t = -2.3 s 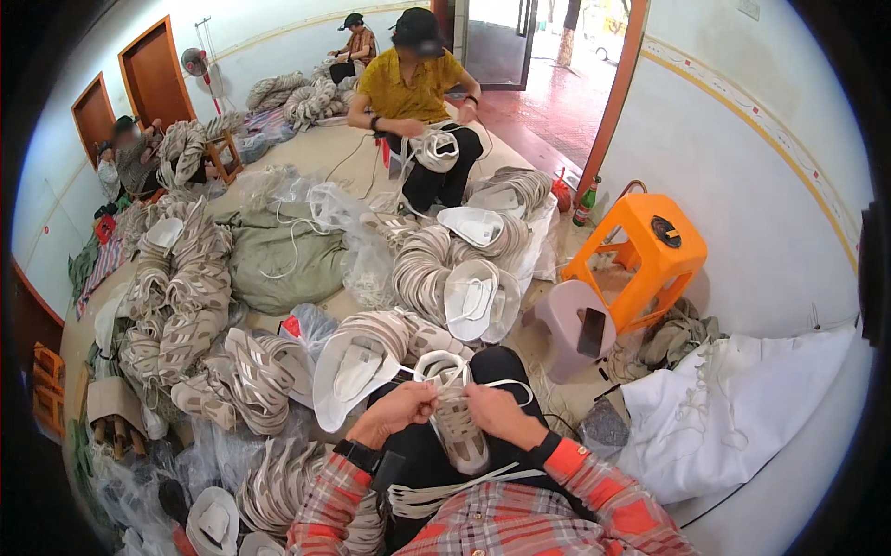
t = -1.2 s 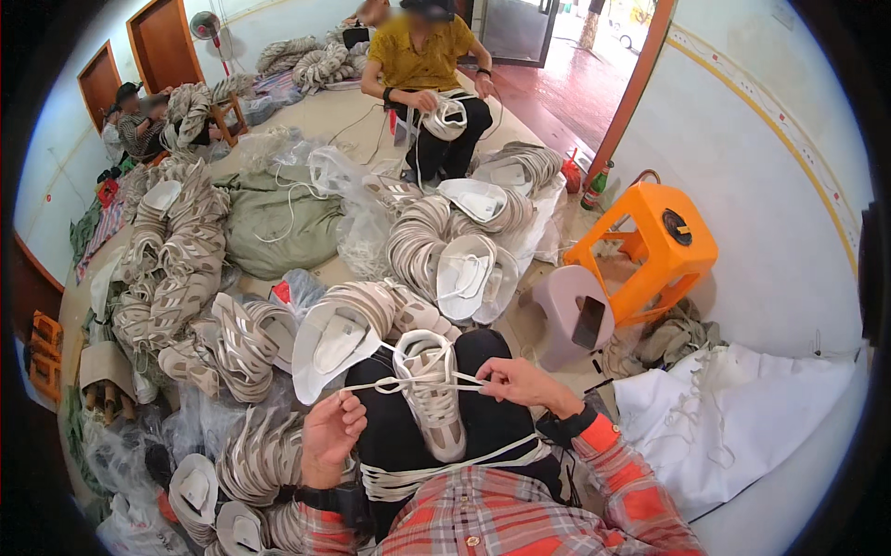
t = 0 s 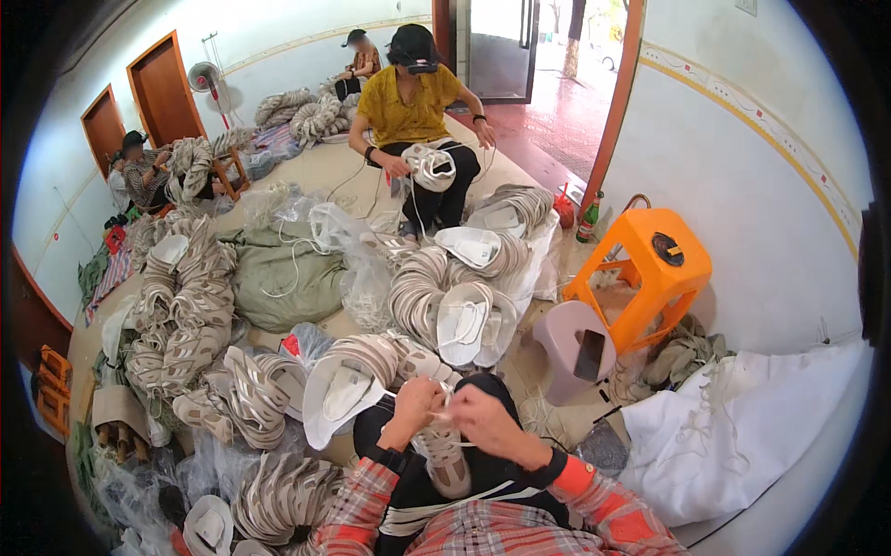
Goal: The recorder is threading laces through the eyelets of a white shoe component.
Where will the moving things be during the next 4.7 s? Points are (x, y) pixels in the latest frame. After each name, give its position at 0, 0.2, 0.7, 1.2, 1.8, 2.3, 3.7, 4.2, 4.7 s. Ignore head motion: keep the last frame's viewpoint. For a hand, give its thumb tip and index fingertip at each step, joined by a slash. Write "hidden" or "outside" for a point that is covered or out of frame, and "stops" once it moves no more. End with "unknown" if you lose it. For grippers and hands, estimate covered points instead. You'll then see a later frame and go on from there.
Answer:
white and beige shoe upper: (443, 445) (441, 438) (432, 441) (448, 433) (358, 398) (350, 395) (341, 388) stops
white and beige shoe upper: hidden hidden hidden hidden (443, 467) (443, 467) (439, 442) (436, 443) (438, 432)
white shoelace: (443, 414) (444, 403) (431, 429) (446, 426) (325, 370) hidden hidden hidden hidden
left hand: (445, 394)/(436, 395) (429, 385)/(436, 386) (423, 438)/(427, 424) (333, 425)/(323, 419) (322, 408)/(319, 399) (319, 416)/(319, 406) (413, 424)/(407, 409) (410, 429)/(405, 403) (416, 425)/(407, 402)
right hand: (451, 420)/(450, 415) (436, 372)/(434, 370) (455, 439)/(443, 433) (443, 399)/(440, 380) (382, 355)/(376, 349) (334, 368)/(333, 380) (424, 417)/(424, 409) (427, 397)/(424, 382) (493, 466)/(489, 453)

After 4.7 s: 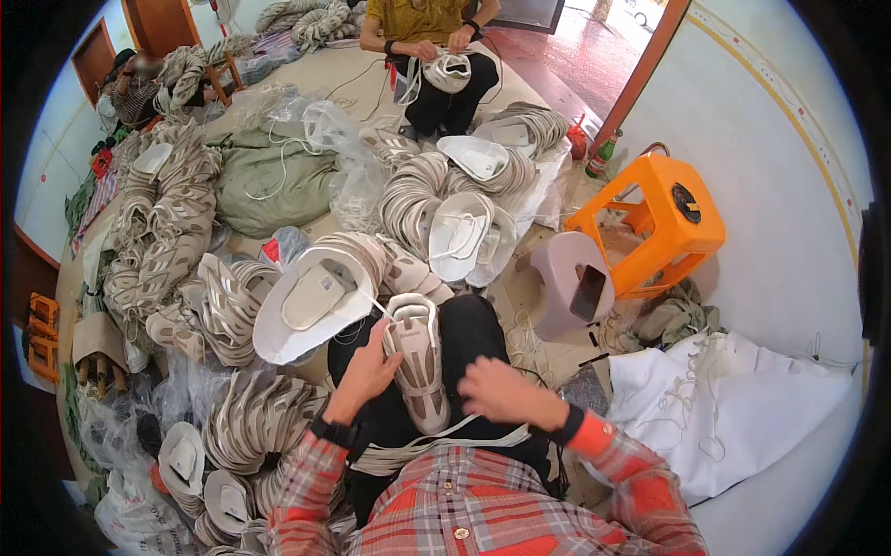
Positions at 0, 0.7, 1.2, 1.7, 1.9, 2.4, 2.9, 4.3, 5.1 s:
white shoelace: hidden hidden (168, 420) (413, 374) (436, 386) (428, 430) stops
left hand: (394, 355)/(386, 327) (223, 414)/(234, 417) (93, 411)/(97, 415) unknown
right hand: (475, 409)/(472, 393) (490, 419)/(492, 422) (568, 386)/(566, 387) (607, 312)/(605, 311) (606, 315)/(601, 311) (445, 390)/(443, 386) (441, 392)/(442, 388) (431, 402)/(423, 391) (442, 395)/(440, 383)

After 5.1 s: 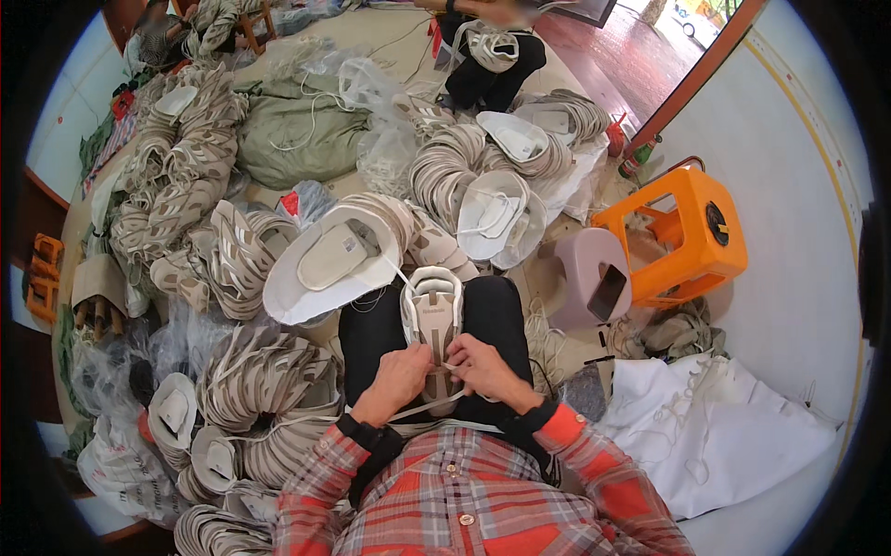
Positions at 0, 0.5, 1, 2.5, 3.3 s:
white shoelace: (434, 399) (433, 363) (438, 365) (442, 359) (506, 342)
left hand: (424, 368)/(420, 360) (76, 346)/(79, 339) (168, 375)/(176, 369) (457, 361)/(461, 353) (354, 342)/(352, 329)
right hand: (456, 369)/(455, 357) (668, 317)/(660, 305) (664, 335)/(662, 323) (466, 348)/(464, 341) (727, 159)/(679, 147)

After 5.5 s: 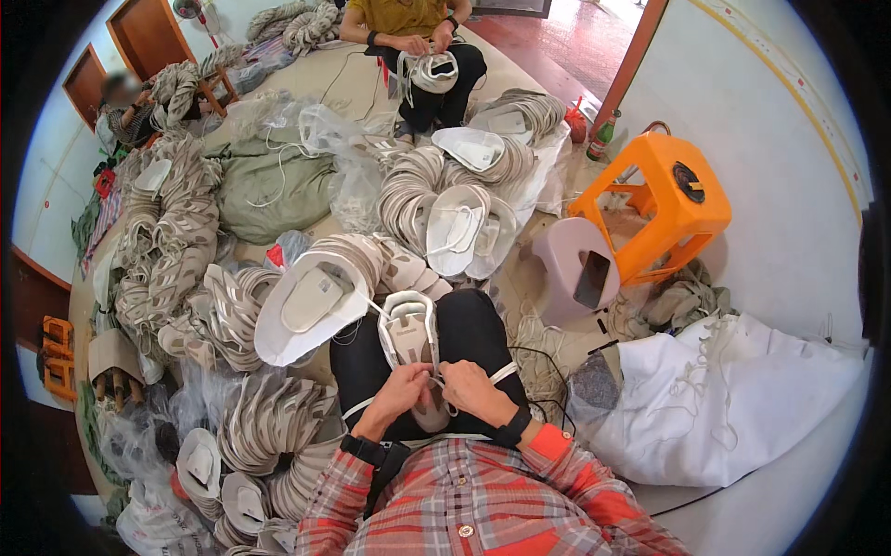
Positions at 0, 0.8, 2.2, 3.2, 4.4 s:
white shoelace: (434, 381) (449, 386) (384, 382) (352, 388) (391, 410)
left hand: (427, 373)/(435, 370) (427, 376)/(425, 371) (111, 383)/(113, 388) (79, 391)/(83, 382) (220, 483)/(219, 481)
right hand: (447, 382)/(447, 376) (449, 382)/(445, 372) (463, 388)/(458, 382) (383, 373)/(390, 375) (474, 369)/(478, 370)

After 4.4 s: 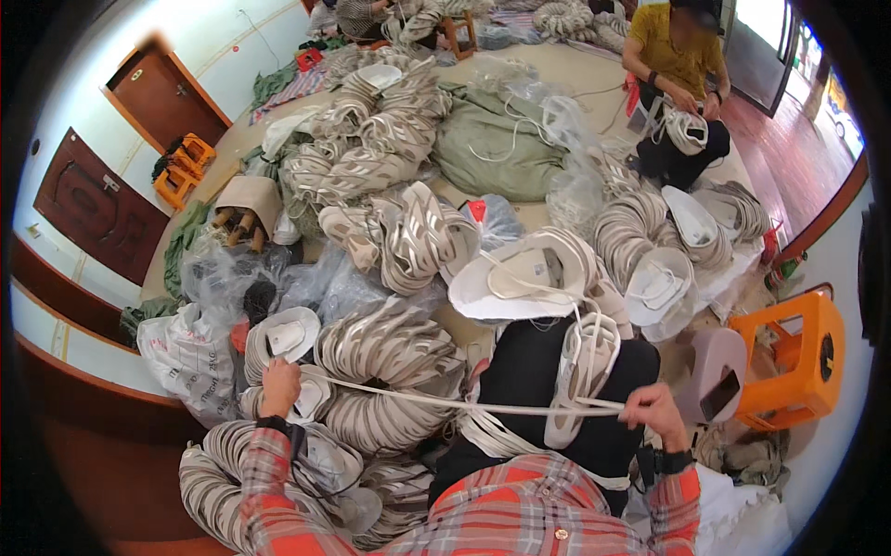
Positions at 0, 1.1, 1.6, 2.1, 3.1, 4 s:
white shoelace: (536, 410) (562, 396) (561, 400) (565, 413) (601, 392) (580, 415)
left hand: (302, 369)/(301, 367) (548, 403)/(541, 399) (553, 399)/(545, 400) (554, 414)/(549, 413) (565, 407)/(561, 417) (573, 388)/(582, 377)
right hand: (628, 417)/(628, 419) (573, 410)/(568, 392) (570, 413)/(566, 392) (574, 395)/(569, 400) (740, 345)/(741, 331) unknown

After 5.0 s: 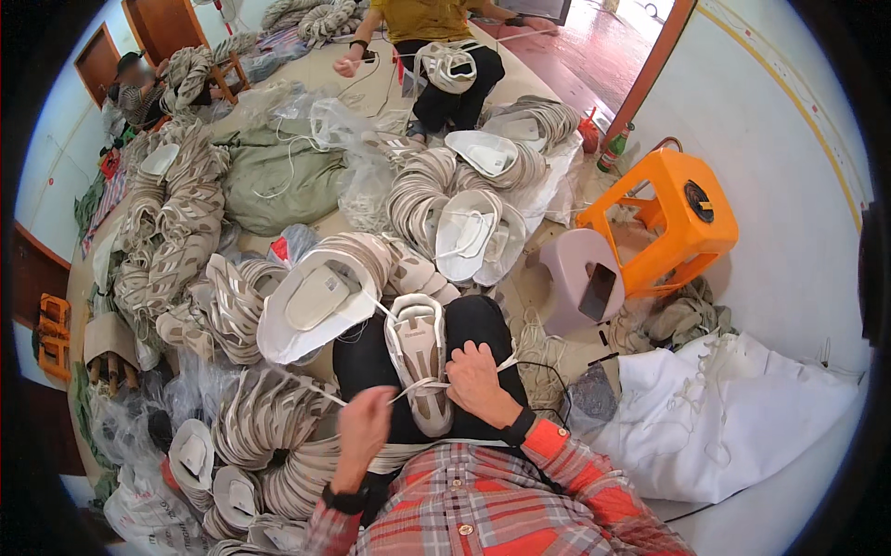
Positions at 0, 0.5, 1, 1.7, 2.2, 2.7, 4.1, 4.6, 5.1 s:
white shoelace: (422, 385) (436, 381) (442, 382) (412, 372) (386, 384) (368, 404) (393, 374) (391, 378) (435, 362)
left hand: (378, 395)/(381, 390) (433, 372)/(437, 370) (419, 368)/(417, 359) (367, 371)/(373, 373) unknown
right hand: (454, 382)/(457, 377) (451, 378)/(453, 375) (460, 380)/(455, 370) (445, 372)/(459, 368) (439, 379)/(441, 371) (382, 451)/(380, 445) (412, 373)/(408, 372) (472, 298)/(469, 299) (679, 271)/(679, 268)

